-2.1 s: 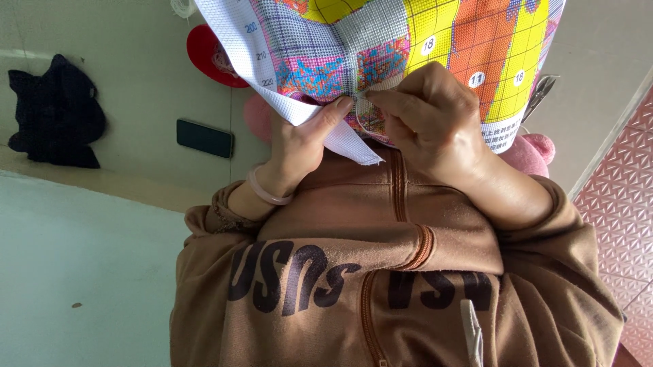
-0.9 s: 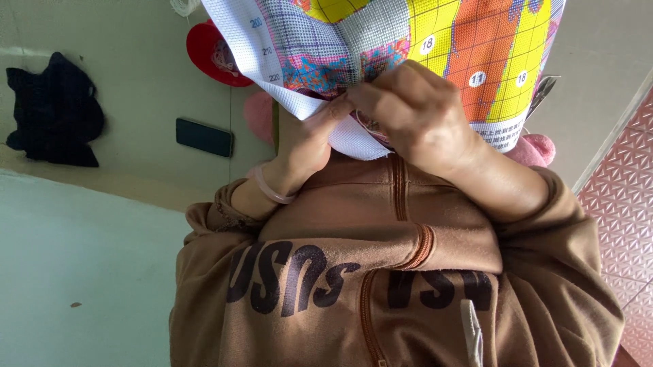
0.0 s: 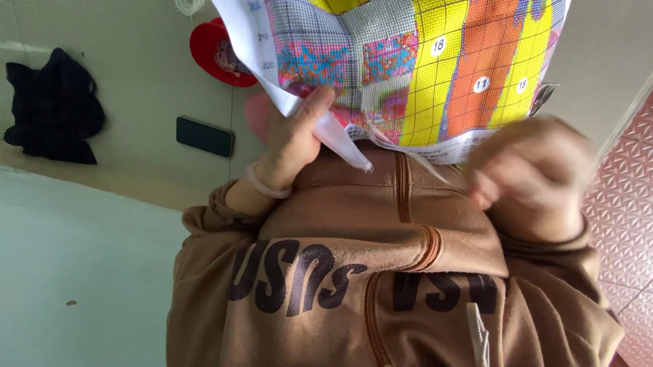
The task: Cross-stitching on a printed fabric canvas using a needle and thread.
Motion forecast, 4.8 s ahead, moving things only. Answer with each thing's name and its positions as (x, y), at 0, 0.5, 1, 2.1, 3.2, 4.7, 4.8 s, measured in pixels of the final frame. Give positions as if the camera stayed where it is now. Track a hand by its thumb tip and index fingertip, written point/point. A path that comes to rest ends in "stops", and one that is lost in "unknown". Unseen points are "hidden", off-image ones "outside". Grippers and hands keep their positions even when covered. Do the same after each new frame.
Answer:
needle with white thread: (467, 192) hidden hidden (362, 92) (364, 89) (484, 214) (459, 219)
left hand: (320, 100)/(329, 84) (323, 118)/(325, 127) (353, 83)/(328, 106) (343, 101)/(311, 97) (344, 104)/(337, 92) (348, 90)/(321, 62) (347, 91)/(322, 65)
right hand: (452, 152)/(450, 172) (349, 174)/(331, 172) (372, 180)/(345, 183) (384, 97)/(372, 89) (381, 77)/(371, 84) (566, 256)/(605, 248) (509, 204)/(522, 208)

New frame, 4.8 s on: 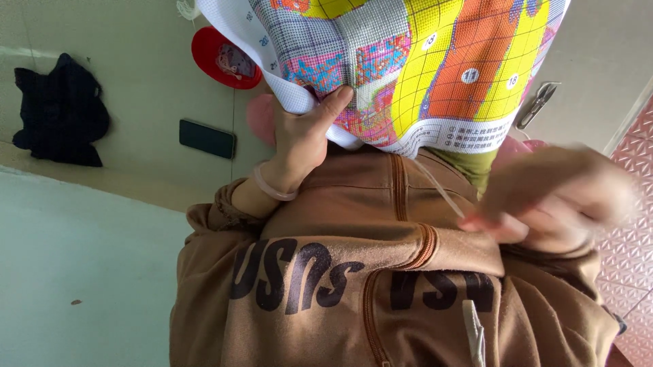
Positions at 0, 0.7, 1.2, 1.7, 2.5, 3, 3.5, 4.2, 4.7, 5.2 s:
needle with white thread: (459, 218) (360, 92) (364, 89) (363, 87) (388, 82) (405, 89) (359, 93) (365, 82) (360, 89) (361, 91)
left hand: (348, 92)/(323, 68) (346, 94)/(327, 85) (346, 94)/(323, 102) (346, 90)/(319, 59) (348, 97)/(323, 87) (348, 94)/(331, 93) (348, 96)/(329, 75) (339, 108)/(341, 106) (353, 114)/(340, 107) (349, 120)/(341, 107)
right hand: (508, 204)/(521, 207) (385, 95)/(369, 88) (381, 81)/(370, 85) (384, 71)/(370, 81) (414, 81)/(415, 65) (443, 77)/(428, 83) (385, 93)/(370, 88) (382, 63)/(382, 75) (370, 66)/(365, 83) (367, 72)/(364, 84)

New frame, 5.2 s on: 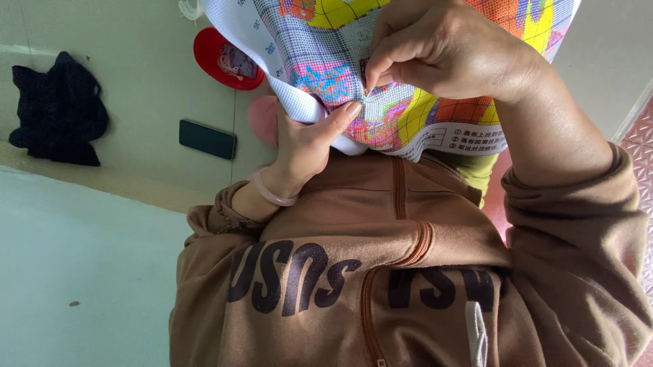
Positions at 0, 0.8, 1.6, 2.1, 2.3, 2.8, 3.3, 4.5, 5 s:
needle with white thread: (366, 92) (363, 157) (389, 197) (405, 222) (405, 219) (444, 85) (375, 94) (377, 87) (377, 87)
left hand: (352, 121)/(344, 108) (351, 99)/(346, 94) (355, 89)/(341, 89) (366, 89)/(356, 85) (364, 80)/(347, 85) (363, 97)/(331, 101) (361, 97)/(321, 114) (360, 88)/(318, 113) (362, 89)/(321, 108)
right hand: (373, 73)/(370, 85) (366, 194)/(361, 202) (475, 251)/(472, 249) (478, 275)/(452, 265) (471, 244)/(482, 230) (467, 77)/(461, 87) (401, 95)/(386, 88) (393, 72)/(385, 81) (391, 72)/(385, 82)

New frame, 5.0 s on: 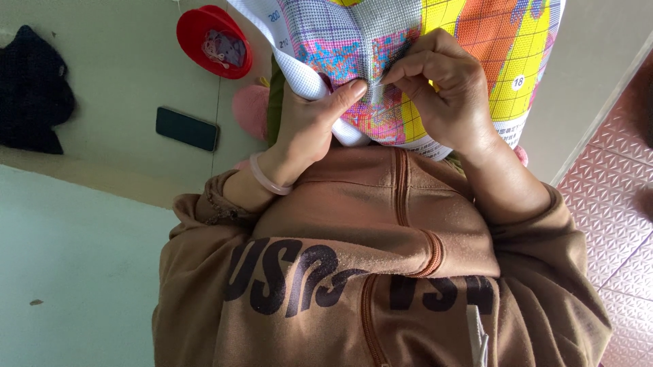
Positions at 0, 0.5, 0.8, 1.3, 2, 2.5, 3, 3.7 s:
needle with white thread: (377, 84) (413, 130) (435, 159) (485, 223) (419, 142) (378, 93) (376, 94) (380, 89)
left hand: (363, 85)/(321, 102) (368, 86)/(357, 82) (361, 85)/(342, 76) (364, 85)/(346, 67) (358, 99)/(328, 86) (362, 97)/(335, 84) (361, 98)/(333, 85) (364, 86)/(320, 106)
right hand: (392, 69)/(386, 78) (383, 84)/(363, 79) (348, 127)/(355, 120) (533, 278)/(523, 264) (637, 60)/(587, 57) (400, 94)/(389, 88) (396, 95)/(387, 91) (398, 73)/(388, 81)

